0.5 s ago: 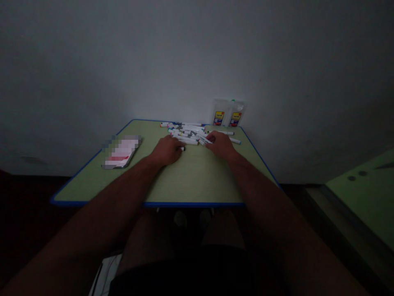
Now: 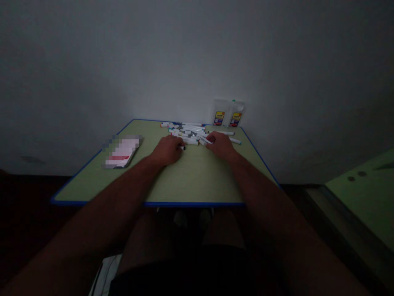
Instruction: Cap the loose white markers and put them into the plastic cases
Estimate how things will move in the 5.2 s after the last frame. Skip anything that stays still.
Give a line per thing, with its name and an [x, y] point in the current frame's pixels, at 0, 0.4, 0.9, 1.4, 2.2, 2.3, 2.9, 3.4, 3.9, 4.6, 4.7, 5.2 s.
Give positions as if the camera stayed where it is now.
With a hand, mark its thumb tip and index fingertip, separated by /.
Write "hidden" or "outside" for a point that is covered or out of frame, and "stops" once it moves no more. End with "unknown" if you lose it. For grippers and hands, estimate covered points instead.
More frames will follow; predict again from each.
white cap with black tip: [182, 147] [176, 140] [170, 133] [172, 134] [173, 133] [174, 133] [175, 134] [177, 136] [176, 135] [172, 133] stops
left hand: [179, 149]/[183, 147] [178, 143]/[182, 136] [177, 138]/[175, 131] [173, 133]/[170, 133] [173, 132]/[170, 133] [173, 133]/[171, 133] [175, 136]/[173, 133] [179, 139]/[177, 135] [177, 136]/[175, 134] [176, 135]/[171, 135] stops
right hand: [207, 145]/[206, 141] [206, 145]/[205, 140] [204, 143]/[203, 139] [204, 141]/[202, 139] [205, 143]/[202, 138] [205, 143]/[203, 138] [204, 144]/[201, 139] [203, 144]/[201, 139] [204, 144]/[201, 139] [206, 137]/[205, 134] stops

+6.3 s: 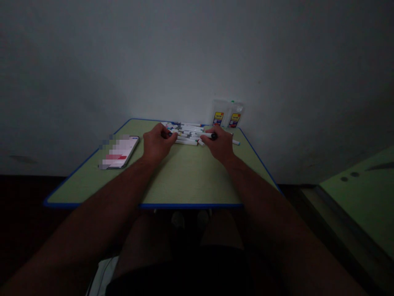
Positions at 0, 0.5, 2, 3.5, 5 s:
white marker with black end: [208, 135] [208, 135] [203, 136] [200, 141] [189, 138]
white cap with black tip: [172, 132] [171, 132] [174, 134] [181, 140] [173, 133]
left hand: [176, 134]/[169, 135] [176, 134]/[168, 135] [176, 134]/[172, 135] [181, 141]/[179, 141] [187, 141]/[184, 134]
right hand: [202, 136]/[206, 135] [202, 136]/[206, 135] [200, 139]/[202, 135] [200, 143]/[201, 140] [197, 144]/[196, 138]

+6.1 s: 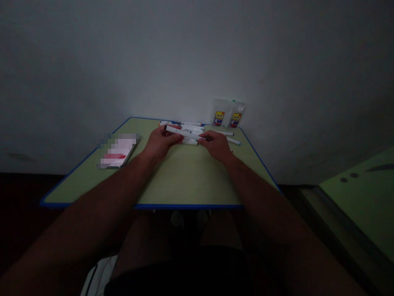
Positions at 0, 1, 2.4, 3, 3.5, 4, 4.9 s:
white marker with black end: [186, 134] [187, 139] [195, 133] [218, 124] [248, 88] [245, 98] [233, 112]
white cap with black tip: [169, 128] hidden [179, 137] [205, 133] [235, 99] hidden hidden
left hand: [183, 136]/[178, 129] [186, 143]/[186, 138] [182, 140]/[182, 135] [180, 140]/[181, 136] [181, 141]/[182, 139] stops
right hand: [198, 140]/[198, 138] [192, 144]/[193, 137] [211, 128]/[214, 126] [233, 115]/[234, 113] [266, 78]/[268, 72] [255, 87]/[253, 85] [237, 105]/[237, 103]

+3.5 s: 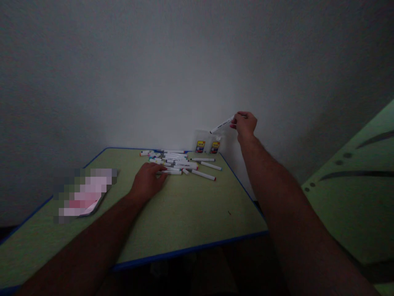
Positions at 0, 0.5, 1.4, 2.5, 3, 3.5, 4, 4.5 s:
white marker with black end: [223, 124] [221, 130] [212, 141] stops
left hand: [165, 173]/[166, 170] [166, 172]/[167, 170] [166, 171]/[167, 170] [165, 171]/[167, 171] [164, 171]/[166, 169] [156, 169]/[158, 167] [146, 167]/[151, 163] [148, 167]/[152, 165]
right hand: [235, 116]/[236, 113] [228, 121]/[226, 120] [216, 134]/[215, 133] [218, 132]/[215, 129] [213, 136]/[211, 135] [199, 157]/[199, 162] [201, 165]/[199, 165] [202, 174]/[198, 171]

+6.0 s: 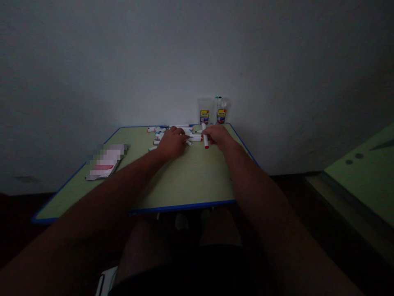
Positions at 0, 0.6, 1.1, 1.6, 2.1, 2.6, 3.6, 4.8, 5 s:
white marker with red end: [205, 136] [206, 135] [201, 139] [193, 142] [193, 142] [193, 140] [191, 141] stops
left hand: [185, 143]/[190, 139] [193, 149]/[192, 149] [172, 142]/[172, 140] [170, 142]/[170, 140] [171, 142]/[171, 141] [170, 143]/[172, 140] [172, 140]/[170, 142] [172, 139]/[171, 145] [172, 140]/[172, 145]
right hand: [203, 133]/[202, 135] [204, 132]/[203, 132] [199, 135]/[199, 135] [193, 138]/[194, 138] [191, 136]/[194, 138] [192, 132]/[194, 138] [190, 137]/[191, 140] stops

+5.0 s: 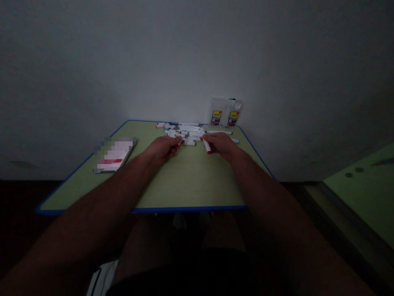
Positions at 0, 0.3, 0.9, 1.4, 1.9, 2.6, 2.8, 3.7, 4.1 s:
white marker with red end: [206, 143] [206, 141] [205, 141] [203, 144] [201, 145] [198, 139] [198, 138] stops
left hand: [183, 138]/[183, 143] [179, 140]/[179, 141] [178, 139]/[175, 140] [181, 141]/[178, 142] [184, 143]/[180, 144] [180, 139]/[180, 139] stops
right hand: [202, 136]/[202, 141] [204, 140]/[205, 143] [205, 141]/[209, 144] [202, 144]/[206, 147] [200, 146]/[205, 148] [202, 141]/[205, 139] [204, 139]/[206, 136] [203, 134]/[206, 130] [200, 137]/[203, 131]

